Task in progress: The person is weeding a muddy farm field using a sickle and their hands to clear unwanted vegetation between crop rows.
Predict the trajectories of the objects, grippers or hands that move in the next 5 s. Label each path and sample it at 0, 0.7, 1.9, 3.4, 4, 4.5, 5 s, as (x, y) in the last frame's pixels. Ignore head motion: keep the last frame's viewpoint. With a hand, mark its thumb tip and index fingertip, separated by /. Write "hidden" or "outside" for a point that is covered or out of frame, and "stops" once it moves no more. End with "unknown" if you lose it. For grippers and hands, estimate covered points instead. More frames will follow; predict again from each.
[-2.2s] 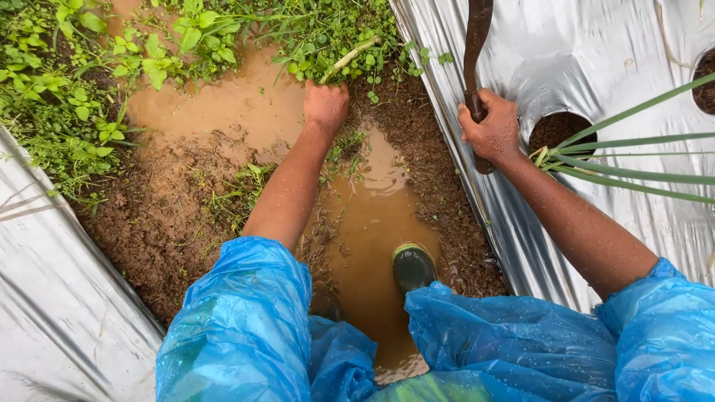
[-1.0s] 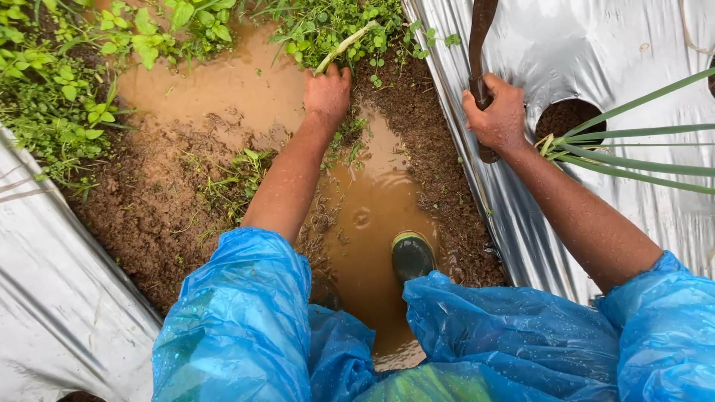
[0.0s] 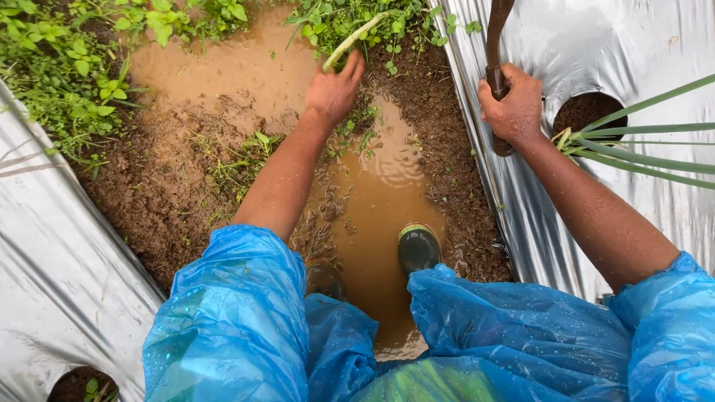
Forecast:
left hand: (349, 95)/(365, 56) (348, 91)/(349, 60) (351, 88)/(351, 63) (360, 97)/(359, 48) (349, 105)/(351, 106) (349, 85)/(357, 56) (359, 75)/(358, 56)

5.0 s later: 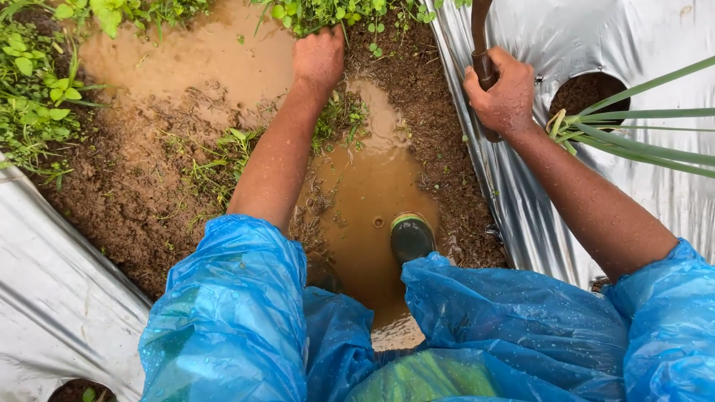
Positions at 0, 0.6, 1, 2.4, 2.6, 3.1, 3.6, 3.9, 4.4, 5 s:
curved sickle with dark handle: (479, 38) (480, 34) (482, 36) (477, 37) (476, 37) (475, 39) (476, 35) (475, 37) (473, 38) (343, 78)
left hand: (337, 52)/(334, 31) (332, 109)/(337, 110) (342, 58)/(326, 7) (347, 99)/(340, 76) (355, 111)/(365, 80) (345, 134)/(327, 124) (352, 91)/(353, 67) (352, 108)/(354, 97) (335, 151)/(349, 134) (301, 169)/(310, 144)
right hand: (469, 65)/(483, 80) (470, 61)/(484, 73) (472, 61)/(483, 73) (468, 63)/(478, 69) (468, 63)/(479, 72) (467, 62)/(478, 71) (469, 62)/(477, 68) (466, 63)/(477, 70) (465, 62)/(478, 72) (379, 134)/(386, 133)

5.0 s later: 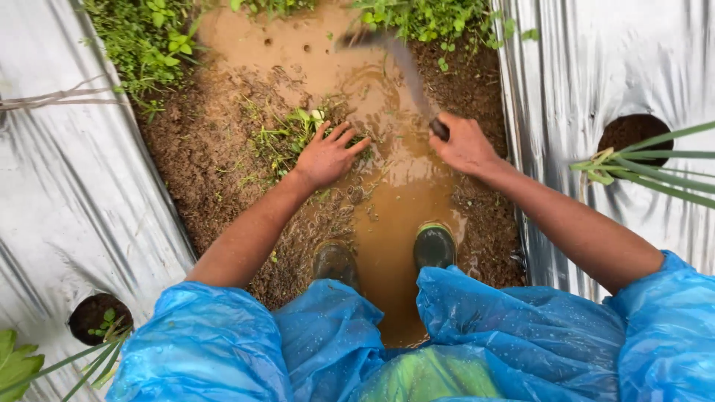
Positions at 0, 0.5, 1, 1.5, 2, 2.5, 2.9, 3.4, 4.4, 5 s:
curved sickle with dark handle: (413, 84) (435, 82) (436, 81) (419, 98) (392, 94) (403, 90) (437, 93) (430, 85) (432, 84) (434, 79)
clump of pulled weeds: (290, 140) (290, 140) (290, 140) (337, 130) (330, 132) (355, 124) (396, 116) (387, 114) (409, 113) (388, 100)
left hand: (351, 160)/(365, 139) (376, 96)/(362, 83) (368, 99)/(368, 95) (330, 98)/(331, 95) (297, 135)/(277, 117) (329, 122)/(312, 101) (379, 102)/(375, 76) (370, 188)/(367, 134) (410, 158)/(426, 110) (386, 131)/(390, 84)
right hand: (432, 139)/(439, 140) (438, 129)/(447, 122) (438, 129)/(446, 124) (430, 141)/(434, 139) (415, 136)/(420, 131) (431, 139)/(440, 130) (450, 149)/(463, 137) (453, 145)/(463, 134) (449, 142)/(457, 133) (449, 139)/(457, 131)

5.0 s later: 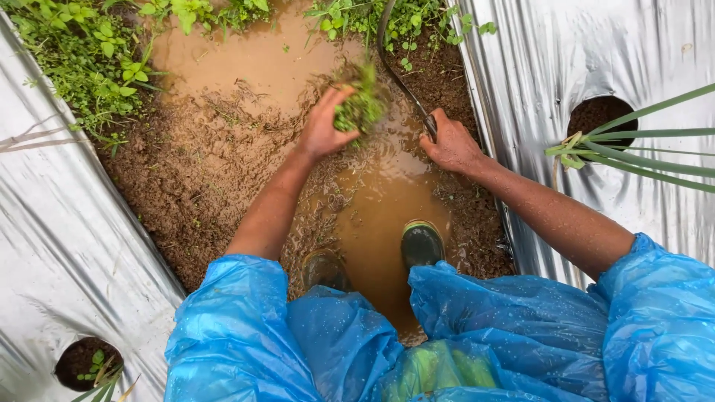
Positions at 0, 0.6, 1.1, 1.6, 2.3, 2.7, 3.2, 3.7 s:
curved sickle with dark handle: (399, 80) (399, 79) (398, 80) (397, 78) (402, 76) (407, 89) (398, 108) (376, 125)
clump of pulled weeds: (355, 106) (368, 101) (383, 158) (365, 100) (362, 103) (356, 91) (356, 101) (344, 99)
left hand: (358, 137)/(356, 89) (363, 127)/(354, 84) (367, 179)/(399, 160) (376, 120)/(376, 92) (365, 135)/(387, 123) (365, 120)/(354, 74) (370, 131)/(336, 82) (366, 120)/(335, 84)
right hand: (421, 139)/(428, 129) (422, 132)/(431, 125) (423, 132)/(427, 124) (423, 134)/(428, 126) (425, 132)/(431, 122) (425, 133)/(426, 134) (414, 152)/(418, 148) (395, 166)/(394, 158)

